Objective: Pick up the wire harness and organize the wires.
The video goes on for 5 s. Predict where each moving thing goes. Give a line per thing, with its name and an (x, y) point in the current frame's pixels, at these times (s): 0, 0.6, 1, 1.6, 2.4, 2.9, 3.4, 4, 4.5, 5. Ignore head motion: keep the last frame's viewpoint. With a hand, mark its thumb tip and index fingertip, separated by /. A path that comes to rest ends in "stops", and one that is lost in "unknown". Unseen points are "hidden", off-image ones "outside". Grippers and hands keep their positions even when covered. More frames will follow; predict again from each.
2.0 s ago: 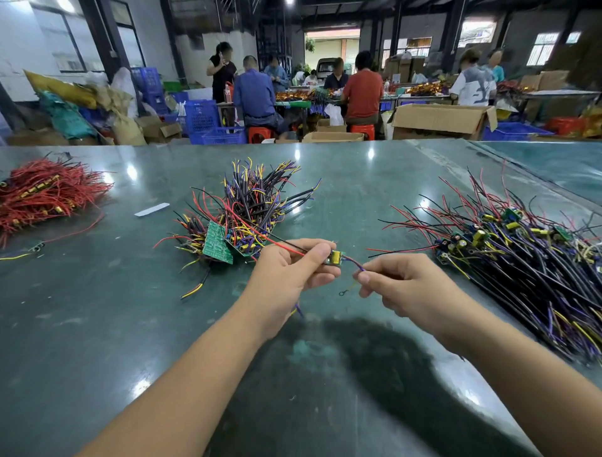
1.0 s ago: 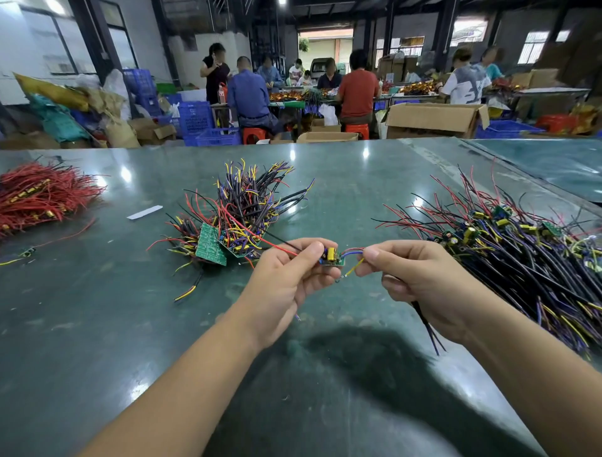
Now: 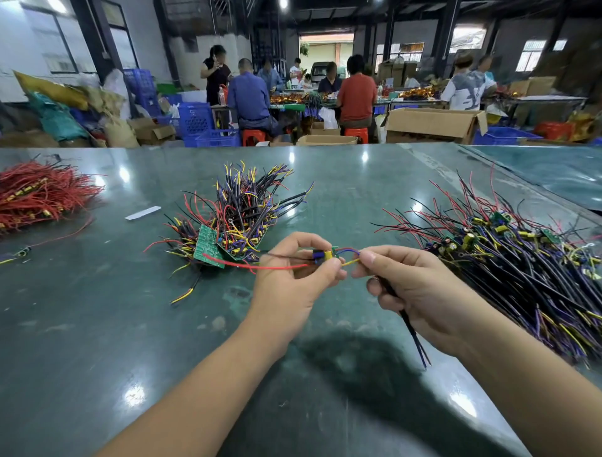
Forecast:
wire harness with small circuit board: (328, 255) (325, 271) (322, 261) (320, 251) (276, 219) (300, 229) (294, 253) (437, 201) hidden hidden
wire harness with small circuit board: hidden hidden hidden hidden hidden hidden hidden (258, 259) (255, 259) (294, 276)
left hand: (338, 264)/(332, 254) (336, 282)/(332, 268) (328, 269)/(327, 253) (343, 268)/(351, 265) (292, 224)/(302, 229) (316, 239)/(324, 247) (238, 208)/(279, 219) (127, 205)/(170, 191) (231, 245)/(252, 235) (280, 278)/(295, 271)
right hand: (362, 260)/(354, 267) (350, 280)/(354, 293) (347, 288)/(360, 304) (344, 271)/(350, 286) (338, 280)/(357, 302) (336, 271)/(327, 265) (349, 277)/(345, 290) (478, 224)/(480, 228) (454, 242)/(463, 226) (390, 277)/(382, 269)

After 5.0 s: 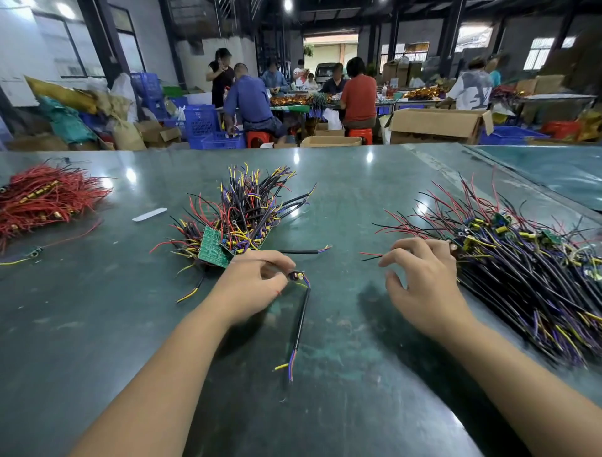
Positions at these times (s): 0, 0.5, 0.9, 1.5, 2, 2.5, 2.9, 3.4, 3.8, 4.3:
wire harness with small circuit board: (295, 276) (296, 280) (340, 285) (346, 271) (345, 275) (339, 280) (336, 284) (334, 279) (337, 282) (332, 266)
left hand: (282, 277)/(296, 271) (293, 280)/(302, 279) (331, 288)/(339, 282) (327, 257)/(343, 261) (331, 260)/(340, 266) (267, 232)/(277, 234) (253, 224)/(266, 227) (329, 265)/(340, 264) (338, 278)/(340, 275) (328, 261)/(339, 254)
right hand: (390, 277)/(382, 269) (364, 293)/(344, 286) (332, 297)/(325, 264) (345, 271)/(377, 282) (343, 278)/(351, 274) (337, 283)/(344, 286) (335, 289)/(342, 291) (336, 280)/(348, 281) (359, 269)/(361, 269) (365, 267)/(362, 265)

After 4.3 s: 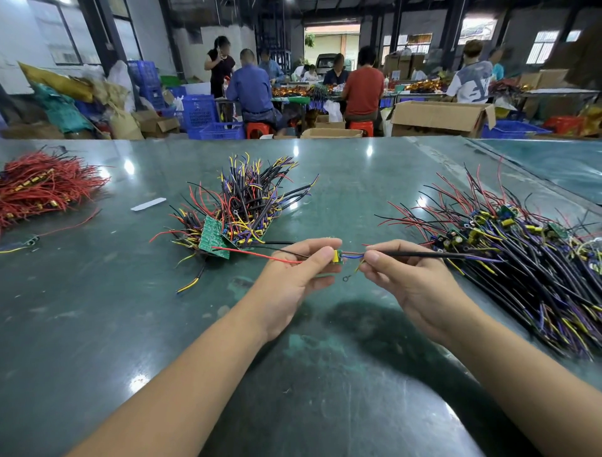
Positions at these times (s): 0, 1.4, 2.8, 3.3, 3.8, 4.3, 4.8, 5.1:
wire harness with small circuit board: (337, 256) (328, 259) (301, 244) (311, 254) (304, 252) (303, 257) (495, 185) hidden
left hand: (332, 252)/(344, 244) (338, 264)/(340, 253) (311, 247)/(310, 236) (320, 255)/(322, 249) (315, 256)/(315, 245) (314, 261)/(314, 248) (280, 231)/(281, 221) (220, 232)/(198, 213)
right hand: (370, 258)/(366, 255) (368, 268)/(367, 260) (409, 251)/(385, 247) (418, 245)/(401, 250) (415, 231)/(423, 211) (341, 282)/(352, 292) (520, 217)/(529, 222) (450, 236)/(447, 236)

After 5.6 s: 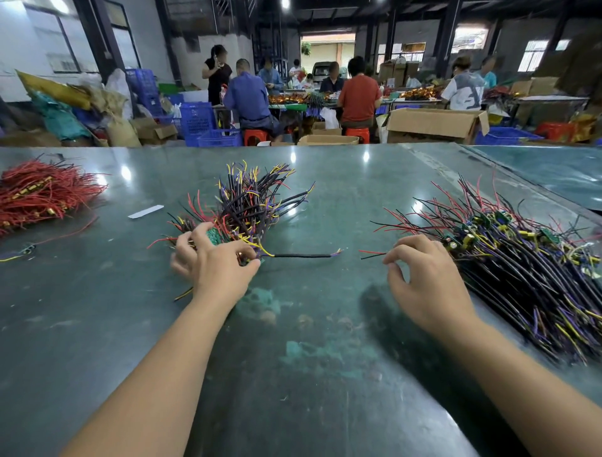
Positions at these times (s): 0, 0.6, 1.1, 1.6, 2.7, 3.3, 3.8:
bunch of wire harnesses on joined circuit boards: (245, 254) (290, 265) (294, 255) (339, 269) (336, 288) (339, 293) (333, 277)
left hand: (260, 258)/(254, 256) (279, 253)/(263, 267) (277, 243)/(270, 239) (328, 277)/(335, 260) (328, 292)/(333, 272) (330, 293)/(340, 285) (329, 270)/(335, 264)
right hand: (395, 269)/(388, 265) (362, 287)/(348, 276) (366, 286)/(351, 284) (352, 264)/(338, 270) (347, 286)/(336, 288) (343, 301)/(334, 298) (341, 277)/(334, 278)

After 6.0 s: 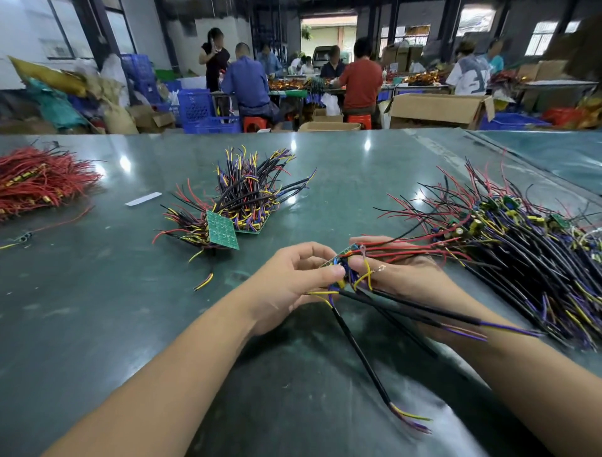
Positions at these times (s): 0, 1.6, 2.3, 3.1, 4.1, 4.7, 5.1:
bunch of wire harnesses on joined circuit boards: (346, 271) (373, 263) (379, 259) (325, 248) (327, 257) (327, 256) (336, 253)
wire harness with small circuit board: hidden (315, 269) (227, 209) (287, 212) (346, 263) (361, 251) (370, 252)
left hand: (343, 275)/(341, 266) (317, 276)/(327, 265) (222, 199)/(222, 201) (273, 211)/(285, 206) (332, 268)/(334, 257) (317, 253)/(317, 241) (339, 282)/(341, 274)
right hand: (352, 259)/(343, 268) (372, 270)/(365, 262) (378, 246)/(384, 262) (351, 263)/(326, 246) (343, 271)/(332, 266) (358, 254)/(354, 245) (370, 242)/(361, 246)

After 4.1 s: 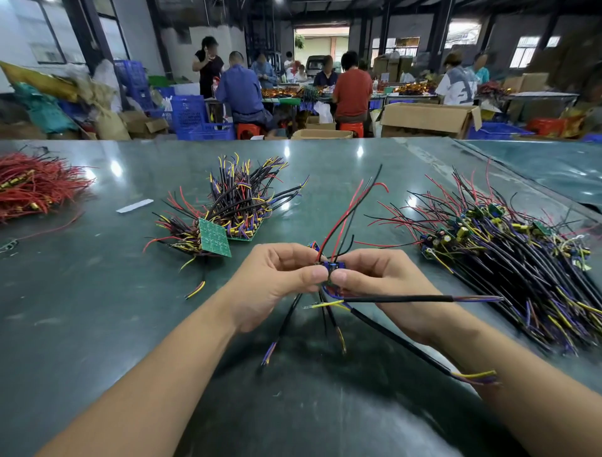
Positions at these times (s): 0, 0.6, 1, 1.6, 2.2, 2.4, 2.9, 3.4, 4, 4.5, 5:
bunch of wire harnesses on joined circuit boards: (318, 264) (318, 263) (327, 260) (236, 234) (248, 239) (248, 239) (248, 239) (248, 239) (248, 239) (248, 239) hidden
wire harness with small circuit board: (337, 270) (351, 258) (360, 259) (397, 226) (335, 284) (328, 292) (330, 291) (335, 283) (332, 283) (328, 281) (327, 292)
left hand: (323, 275)/(326, 264) (308, 260)/(308, 248) (331, 288)/(332, 281) (248, 233)/(237, 223) (337, 275)/(331, 291) (332, 269)/(315, 293) (329, 275)/(313, 291) (327, 263)/(315, 277) (338, 260)/(338, 297) (304, 242)/(322, 261) (245, 220)/(275, 226)
right hand: (334, 278)/(323, 273) (348, 261)/(344, 252) (360, 249)/(351, 253) (401, 223)/(394, 216) (322, 292)/(336, 269) (320, 303)/(332, 278) (320, 302)/(321, 254) (327, 289)/(327, 246) (323, 294)/(321, 254) (323, 292)/(327, 265) (321, 303)/(326, 275)

